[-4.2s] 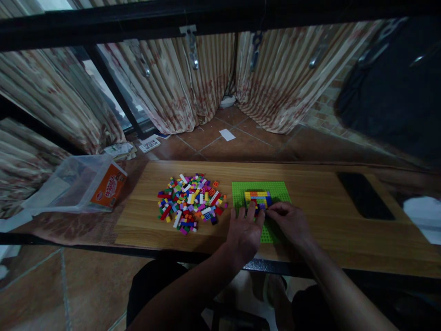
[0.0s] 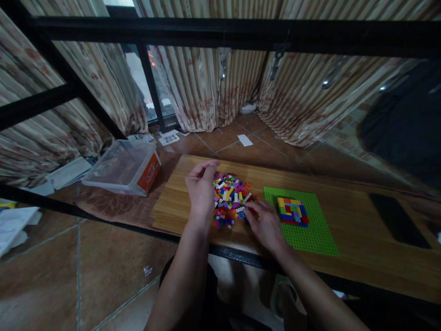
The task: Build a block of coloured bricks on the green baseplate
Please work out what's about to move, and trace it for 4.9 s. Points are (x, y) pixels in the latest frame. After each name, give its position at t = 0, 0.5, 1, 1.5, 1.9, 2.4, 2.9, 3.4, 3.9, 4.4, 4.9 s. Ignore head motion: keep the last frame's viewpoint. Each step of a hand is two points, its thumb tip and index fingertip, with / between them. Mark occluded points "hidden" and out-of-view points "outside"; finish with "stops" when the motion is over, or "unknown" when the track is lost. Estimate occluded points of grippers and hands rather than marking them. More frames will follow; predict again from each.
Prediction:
magenta brick: hidden hidden hidden hidden hidden (235, 213) (248, 213) (313, 214) hidden hidden hidden
left hand: (217, 164)/(219, 165) (217, 163)/(219, 165) (220, 165)/(220, 167) (222, 165)/(223, 167) (220, 165)/(223, 167) (223, 165)/(223, 167) (233, 168)/(233, 169) (284, 202)/(286, 206) (290, 219)/(294, 222) (287, 216)/(290, 214) (289, 220)/(293, 215)
right hand: (246, 210)/(243, 206) (243, 210)/(243, 205) (235, 212)/(237, 209) (236, 218)/(236, 214) (241, 216)/(238, 211) (236, 215)/(234, 212) (245, 213)/(243, 212) (312, 211)/(312, 211) (336, 216)/(331, 216) (355, 217)/(349, 215) (341, 225)/(344, 229)

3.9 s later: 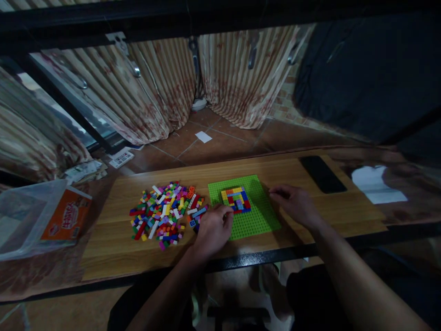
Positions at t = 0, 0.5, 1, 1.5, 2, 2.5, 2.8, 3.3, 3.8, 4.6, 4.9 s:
magenta brick: hidden hidden hidden (248, 204) (243, 207) (241, 207) (243, 206) (241, 201) (239, 202) hidden hidden
left hand: (230, 214)/(235, 215) (228, 212)/(231, 208) (230, 214)/(234, 208) (234, 217)/(237, 212) (237, 221)/(240, 210) (236, 223)/(240, 212) (235, 222)/(240, 211) (238, 223)/(243, 210) (235, 216)/(237, 206) (140, 183)/(143, 179) (120, 183)/(124, 180)
right hand: (271, 195)/(269, 195) (289, 188)/(286, 187) (282, 199)/(285, 202) (249, 207)/(252, 207) (247, 209)/(245, 210) (246, 209)/(244, 210) (250, 205)/(246, 205) (243, 200)/(248, 196) (242, 202)/(247, 198) (243, 206)/(248, 200) (243, 206)/(249, 199)

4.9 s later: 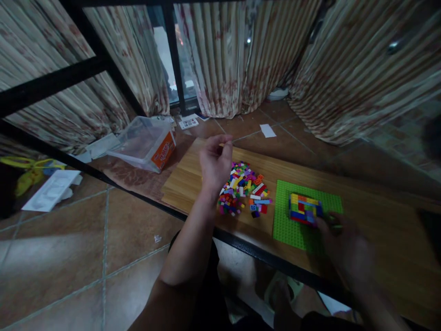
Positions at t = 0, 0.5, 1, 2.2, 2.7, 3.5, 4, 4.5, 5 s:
small pink brick: hidden hidden (283, 204) (348, 218) (316, 222) hidden hidden (310, 220) (311, 220)
left hand: (230, 141)/(233, 140) (228, 148)/(233, 147) (283, 200)/(275, 209) (299, 215)/(294, 219) (299, 213)/(291, 217) stops
right hand: (316, 218)/(323, 215) (242, 207)/(240, 206) (281, 208)/(273, 204) (345, 219)/(334, 214) (322, 225)/(312, 225) (316, 224)/(307, 224) (317, 224)/(308, 223) (318, 223)/(310, 222) (315, 222)/(314, 224)

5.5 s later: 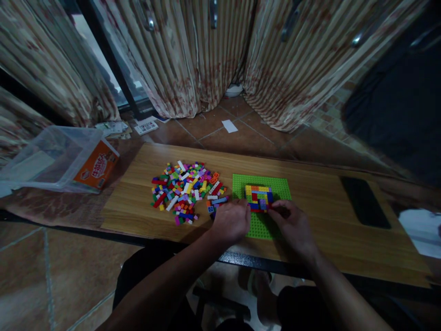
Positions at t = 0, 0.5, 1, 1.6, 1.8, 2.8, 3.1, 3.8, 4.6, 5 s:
small pink brick: (268, 210) (267, 210) (279, 201) (267, 212) (281, 210) (274, 212) (271, 212) (272, 212) (272, 207) (270, 203)
left hand: (249, 207)/(246, 211) (248, 208)/(245, 211) (252, 205)/(252, 213) (266, 209)/(268, 222) (250, 200)/(252, 198) (249, 208)/(249, 196) (249, 209)/(250, 196) (250, 211)/(250, 198) (226, 199)/(225, 200) (236, 196)/(237, 197)
right hand: (268, 208)/(271, 207) (266, 209)/(268, 211) (277, 202)/(273, 201) (275, 211)/(268, 209) (283, 210)/(279, 211) (273, 209)/(275, 212) (271, 209)/(274, 211) (269, 211)/(273, 213) (271, 200)/(275, 200) (270, 202)/(269, 201)

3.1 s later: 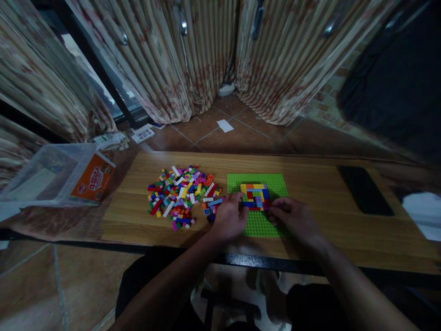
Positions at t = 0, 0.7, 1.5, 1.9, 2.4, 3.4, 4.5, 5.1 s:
small pink brick: (268, 210) (268, 210) (267, 205) (264, 201) (259, 219) (263, 208) stops
left hand: (245, 209)/(245, 196) (246, 211)/(245, 198) (221, 200)/(221, 201) (230, 197)/(232, 198) (261, 217)/(256, 226) (243, 206)/(244, 207) stops
right hand: (267, 207)/(271, 209) (265, 209)/(270, 210) (265, 198)/(270, 198) (264, 200)/(263, 200) (262, 220)/(257, 222) (267, 207)/(270, 213) (271, 207)/(271, 215) (270, 203)/(269, 213)

